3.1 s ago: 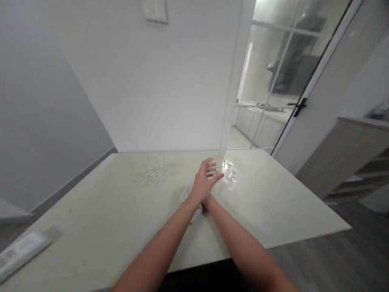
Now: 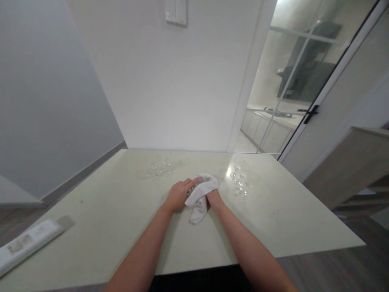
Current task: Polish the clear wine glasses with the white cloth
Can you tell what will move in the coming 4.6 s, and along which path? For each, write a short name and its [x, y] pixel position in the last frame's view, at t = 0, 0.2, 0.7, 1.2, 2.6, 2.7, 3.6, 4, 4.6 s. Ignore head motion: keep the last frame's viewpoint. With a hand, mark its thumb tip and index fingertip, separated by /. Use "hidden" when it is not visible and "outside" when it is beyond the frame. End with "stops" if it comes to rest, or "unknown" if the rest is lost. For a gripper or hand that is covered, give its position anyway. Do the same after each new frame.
left hand: [193, 193]/[199, 180] [194, 192]/[196, 182] [181, 176]/[186, 185] [184, 178]/[186, 185] stops

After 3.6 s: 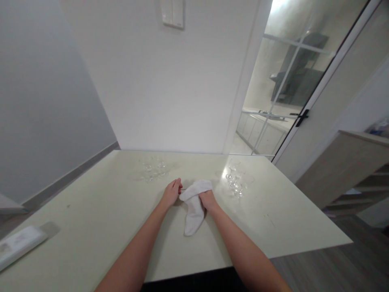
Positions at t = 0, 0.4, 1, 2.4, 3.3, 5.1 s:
clear wine glass: [187, 188] [187, 189] [187, 189] [182, 191] [192, 198] [195, 197]
right hand: [197, 191]/[195, 184] [197, 191]/[194, 184] [197, 191]/[195, 184] [200, 187]/[196, 182] [193, 201]/[191, 197] [193, 195]/[193, 195]

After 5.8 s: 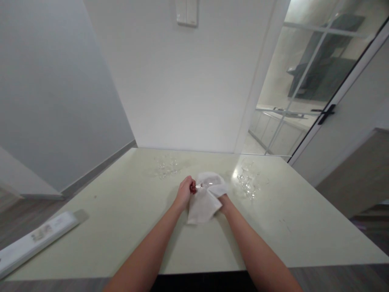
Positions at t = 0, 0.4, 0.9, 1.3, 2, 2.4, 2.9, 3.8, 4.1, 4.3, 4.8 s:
white cloth: [205, 200] [209, 194] [207, 208] [206, 212] [207, 213] [210, 217] [201, 205] [208, 203] [206, 206] [207, 214] hidden
clear wine glass: [205, 185] [205, 186] [201, 184] [203, 187] [204, 186] [203, 185] [192, 180] [200, 178] [217, 166] [230, 168] [234, 174]
left hand: [193, 177]/[193, 186] [204, 186]/[200, 178] [203, 188]/[201, 177] [205, 190]/[203, 178] [204, 190]/[204, 178] [201, 186]/[204, 178] [190, 177]/[188, 165] [204, 181]/[196, 164] [224, 162]/[215, 150] [236, 164]/[228, 156] [238, 167]/[232, 158]
right hand: [206, 186]/[203, 185] [202, 191]/[201, 188] [200, 200]/[194, 191] [200, 201]/[194, 193] [201, 201]/[195, 192] [200, 199]/[197, 196] [206, 185]/[200, 185] [211, 185]/[207, 182] [207, 189]/[202, 187] [205, 191]/[200, 188] unknown

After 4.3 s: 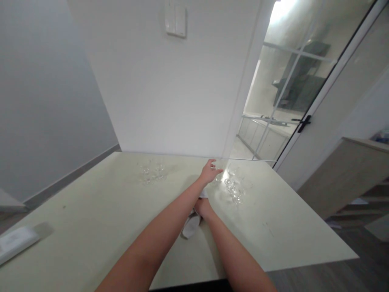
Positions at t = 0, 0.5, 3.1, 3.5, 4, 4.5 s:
white cloth: [192, 221] hidden hidden [191, 207] stops
clear wine glass: [216, 174] [221, 179] stops
clear wine glass: [146, 171] [146, 171] [184, 195] stops
left hand: [222, 170]/[216, 161] [225, 172]/[220, 163] [179, 196]/[181, 193] [175, 186]/[178, 190] [175, 185]/[176, 193] [174, 184]/[174, 193]

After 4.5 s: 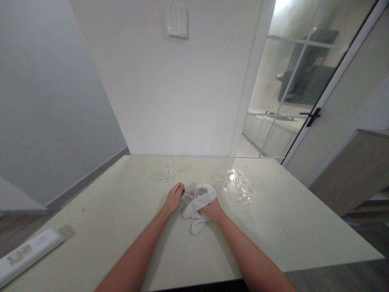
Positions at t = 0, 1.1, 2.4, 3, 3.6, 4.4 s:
white cloth: [199, 206] [198, 202] [198, 207] [201, 214] stops
clear wine glass: [196, 194] [192, 192] [193, 197] [200, 202] stops
right hand: [196, 204]/[197, 194] [199, 201]/[201, 189] [200, 199]/[197, 196] [199, 203]/[198, 199] stops

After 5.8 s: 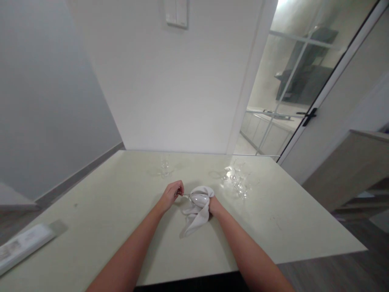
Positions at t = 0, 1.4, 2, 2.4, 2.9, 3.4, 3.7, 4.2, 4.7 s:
white cloth: [198, 210] [198, 210] [198, 210] [198, 210] [203, 209] [202, 211] [202, 212] [196, 199] [195, 208]
clear wine glass: [197, 200] [197, 199] [197, 199] [197, 198] [198, 197] [197, 197] [196, 197] [200, 184] [192, 188]
left hand: [182, 183]/[182, 194] [182, 182]/[182, 194] [183, 185]/[183, 194] [183, 184]/[183, 194] [194, 203]/[197, 193] [194, 206]/[193, 197] [196, 207]/[192, 196] [196, 192]/[199, 188] [193, 193]/[193, 183]

